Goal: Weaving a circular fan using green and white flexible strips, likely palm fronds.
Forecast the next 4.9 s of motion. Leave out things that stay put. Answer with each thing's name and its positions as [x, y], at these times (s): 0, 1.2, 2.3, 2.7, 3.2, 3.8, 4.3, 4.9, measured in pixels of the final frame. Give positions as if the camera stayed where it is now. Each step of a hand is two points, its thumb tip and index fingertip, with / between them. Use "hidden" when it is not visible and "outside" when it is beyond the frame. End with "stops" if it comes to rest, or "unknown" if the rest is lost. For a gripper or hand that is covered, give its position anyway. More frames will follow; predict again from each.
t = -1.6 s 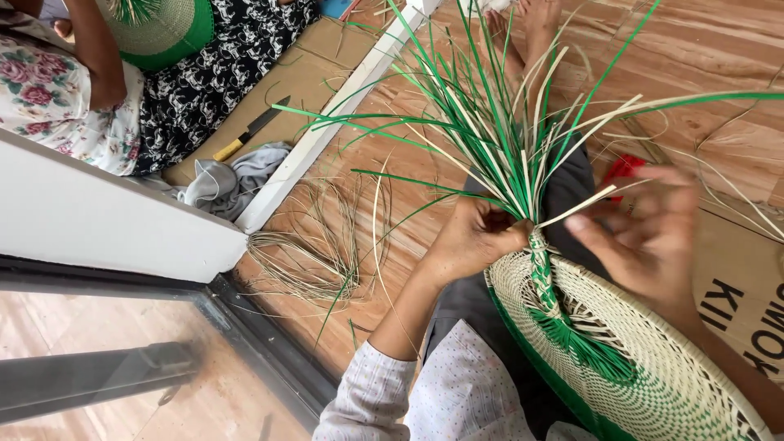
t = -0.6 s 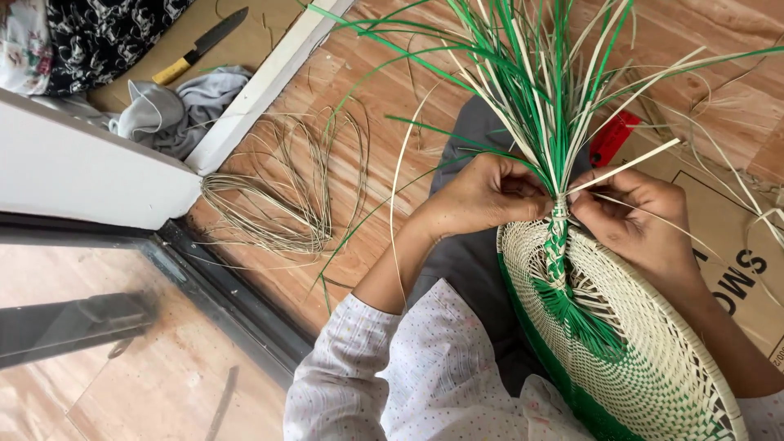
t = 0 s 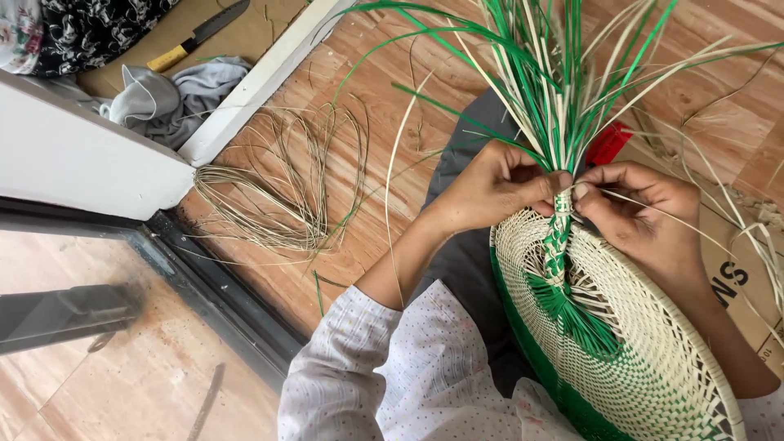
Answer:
green and white woven fan with loose strips: [557, 287] [521, 269] [551, 281] [550, 282] [558, 287] [564, 284] [568, 284] [558, 263]
left hand: [568, 182]/[543, 206] [509, 181]/[501, 189] [553, 194]/[548, 194] [554, 197]/[548, 197] [554, 197]/[521, 198] [551, 200]/[529, 206] [561, 184]/[555, 191] [550, 170]/[544, 171]
right hand: [576, 191]/[580, 186] [520, 183]/[522, 177] [583, 156]/[597, 144] [603, 162]/[616, 154] [603, 280]/[596, 267] [591, 206]/[575, 196] [580, 166]/[574, 165] [566, 175]/[571, 163]

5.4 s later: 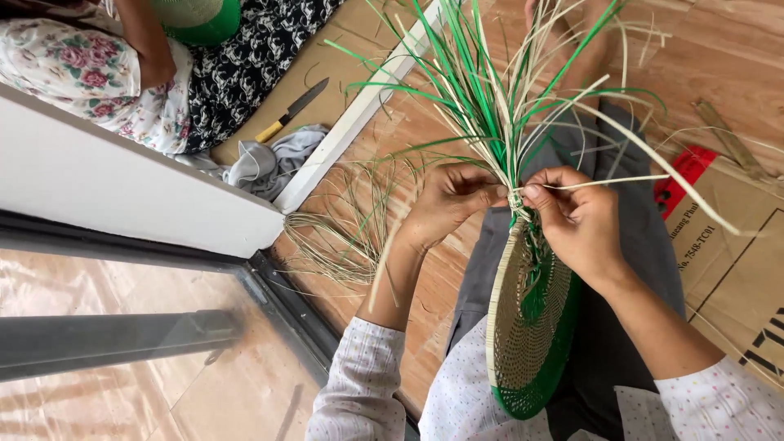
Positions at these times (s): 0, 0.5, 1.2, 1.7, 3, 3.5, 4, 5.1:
green and white woven fan with loose strips: [534, 276] [522, 277] [563, 301] [576, 293] [586, 293] [593, 294] [598, 300] [599, 308]
left hand: [508, 194]/[503, 188] [499, 192]/[492, 187] [546, 198]/[543, 205] [566, 203]/[572, 200] [588, 209]/[574, 210] [594, 210]/[578, 211] [599, 209]/[604, 205] [599, 215]/[595, 218]
right hand: [530, 186]/[528, 188] [512, 185]/[510, 188] [564, 201]/[562, 202] [590, 195]/[589, 196] [607, 151]/[612, 154] [603, 163]/[607, 148] [622, 187]/[626, 181] [615, 229]/[615, 217]

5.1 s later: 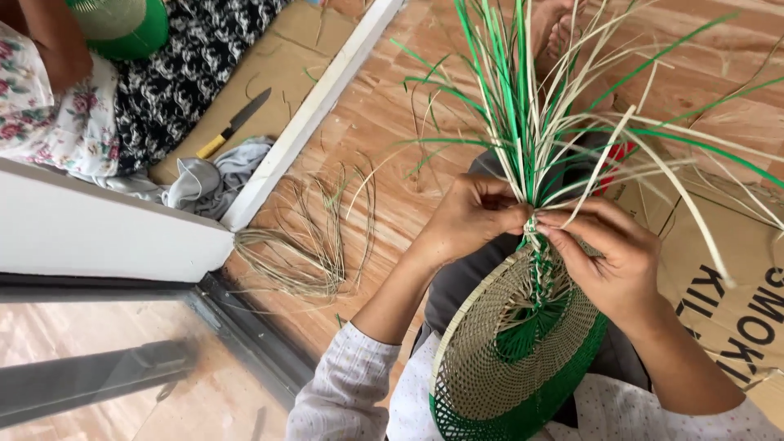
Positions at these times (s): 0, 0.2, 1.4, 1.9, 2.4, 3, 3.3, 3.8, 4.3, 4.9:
green and white woven fan with loose strips: [538, 304] [533, 306] [540, 309] [543, 310] [543, 316] [539, 320] [538, 320] [545, 323] [511, 323] [506, 323]
left hand: [532, 214]/[529, 217] [526, 216]/[519, 224] [521, 214]/[527, 214] [522, 218]/[514, 236] [525, 218]/[521, 231] [522, 222]/[518, 232] [522, 222]/[514, 236] [529, 224]/[527, 232] [507, 228]/[497, 242] [502, 249]/[501, 251]
right hand: [546, 228]/[543, 216] [543, 230]/[534, 228] [536, 200]/[543, 183] [535, 222]/[539, 213] [538, 225]/[541, 217] [533, 226]/[529, 220] [530, 229]/[535, 225] [545, 231]/[550, 228] [541, 230]/[536, 217] [526, 245]/[528, 242]

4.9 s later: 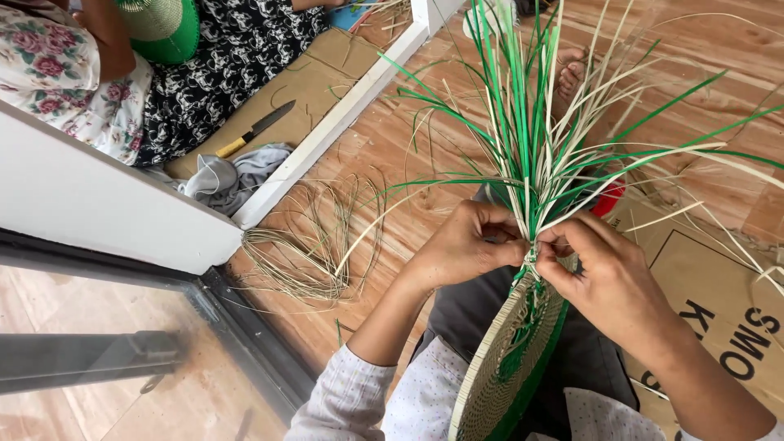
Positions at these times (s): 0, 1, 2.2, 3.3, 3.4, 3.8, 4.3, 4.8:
green and white woven fan with loose strips: [523, 321] [538, 320] [474, 311] [500, 312] [506, 314] [508, 306] [511, 301] [536, 290]
left hand: [524, 252]/[523, 253] [545, 263]/[545, 258] [450, 224]/[443, 252] [458, 214]/[456, 228] [449, 226]/[451, 223] [492, 207]/[491, 194] [487, 195]/[492, 193] [493, 174]/[494, 178]
right hand: [546, 251]/[549, 247] [565, 256]/[551, 259] [464, 237]/[461, 234] [495, 236]/[491, 235] [503, 239]/[499, 238] [504, 238]/[500, 234] [512, 239]/[507, 236] [533, 226]/[531, 219]

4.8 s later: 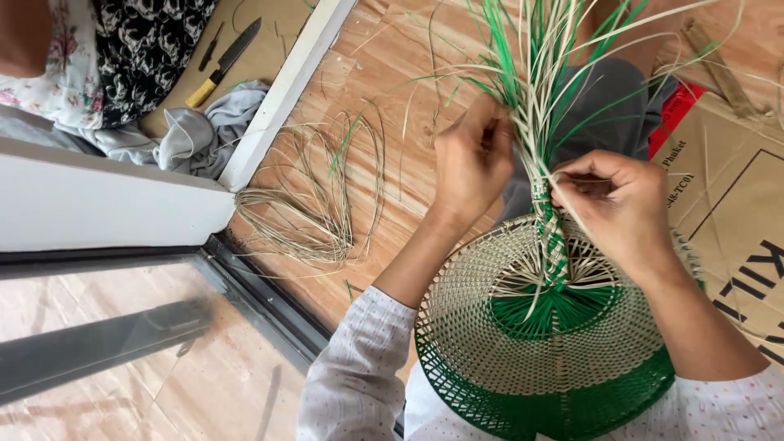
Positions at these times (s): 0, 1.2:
green and white woven fan with loose strips: [555, 282] [548, 322]
left hand: [497, 127]/[498, 136] [557, 211]/[554, 219]
right hand: [555, 188]/[553, 179] [590, 207]/[581, 208]

